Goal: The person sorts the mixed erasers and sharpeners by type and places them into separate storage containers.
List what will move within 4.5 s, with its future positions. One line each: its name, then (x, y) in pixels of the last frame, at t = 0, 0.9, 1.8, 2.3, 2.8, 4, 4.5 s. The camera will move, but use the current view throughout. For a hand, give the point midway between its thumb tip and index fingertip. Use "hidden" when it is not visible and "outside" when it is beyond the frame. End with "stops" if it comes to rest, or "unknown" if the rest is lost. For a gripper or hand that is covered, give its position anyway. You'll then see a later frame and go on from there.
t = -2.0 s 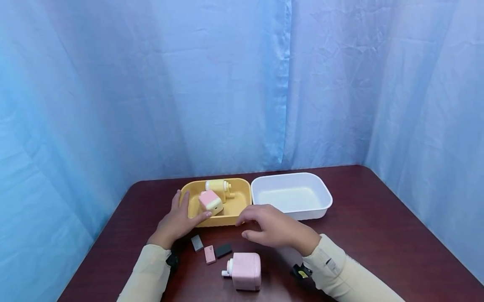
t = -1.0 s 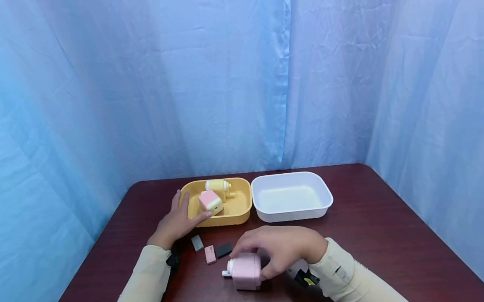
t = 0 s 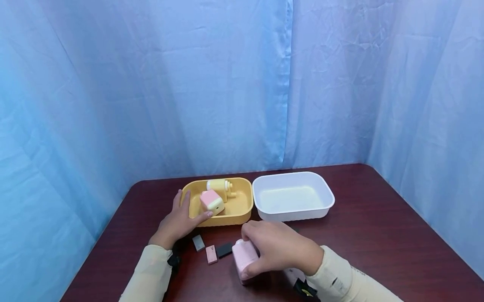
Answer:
light pink pencil sharpener: (246, 260) (245, 261) (246, 255) (247, 246) (244, 235) (241, 215) (240, 210)
right hand: (249, 258) (242, 259) (245, 252) (246, 242) (244, 232) (240, 214) (238, 208)

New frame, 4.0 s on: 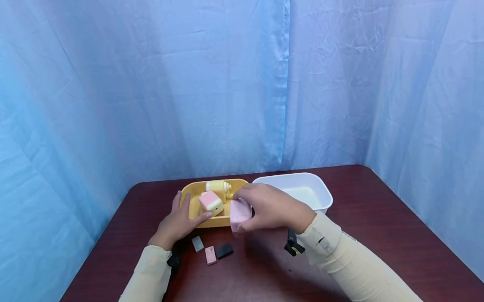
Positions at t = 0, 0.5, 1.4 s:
light pink pencil sharpener: (240, 216) (239, 210) (237, 201)
right hand: (239, 214) (237, 208) (235, 197)

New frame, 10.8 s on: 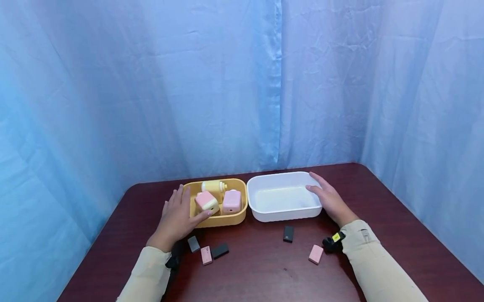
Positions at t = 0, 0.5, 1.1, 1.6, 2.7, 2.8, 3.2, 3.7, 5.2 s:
left hand: (205, 198) (223, 201) (249, 211) (273, 222) (311, 247) (313, 249) (319, 257) stops

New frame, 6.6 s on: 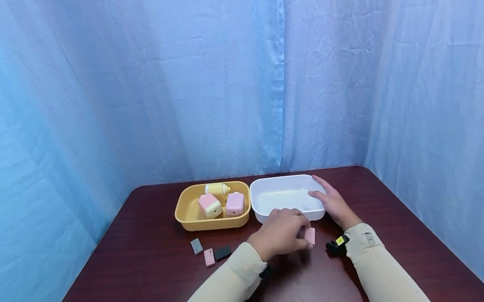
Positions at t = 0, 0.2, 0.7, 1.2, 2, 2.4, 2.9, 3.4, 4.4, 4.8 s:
pink eraser: (310, 236) (308, 232) (302, 221) (294, 209) (283, 200) (279, 200) (276, 201) (275, 202) hidden hidden
left hand: (315, 236) (313, 233) (307, 222) (298, 208) (287, 199) (282, 198) stops

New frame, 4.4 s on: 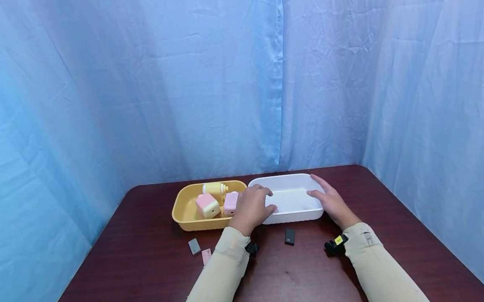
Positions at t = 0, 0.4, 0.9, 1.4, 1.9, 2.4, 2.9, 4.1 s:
left hand: (278, 200) (279, 201) (282, 200) (288, 203) (299, 213) (306, 225) (309, 235) (299, 239)

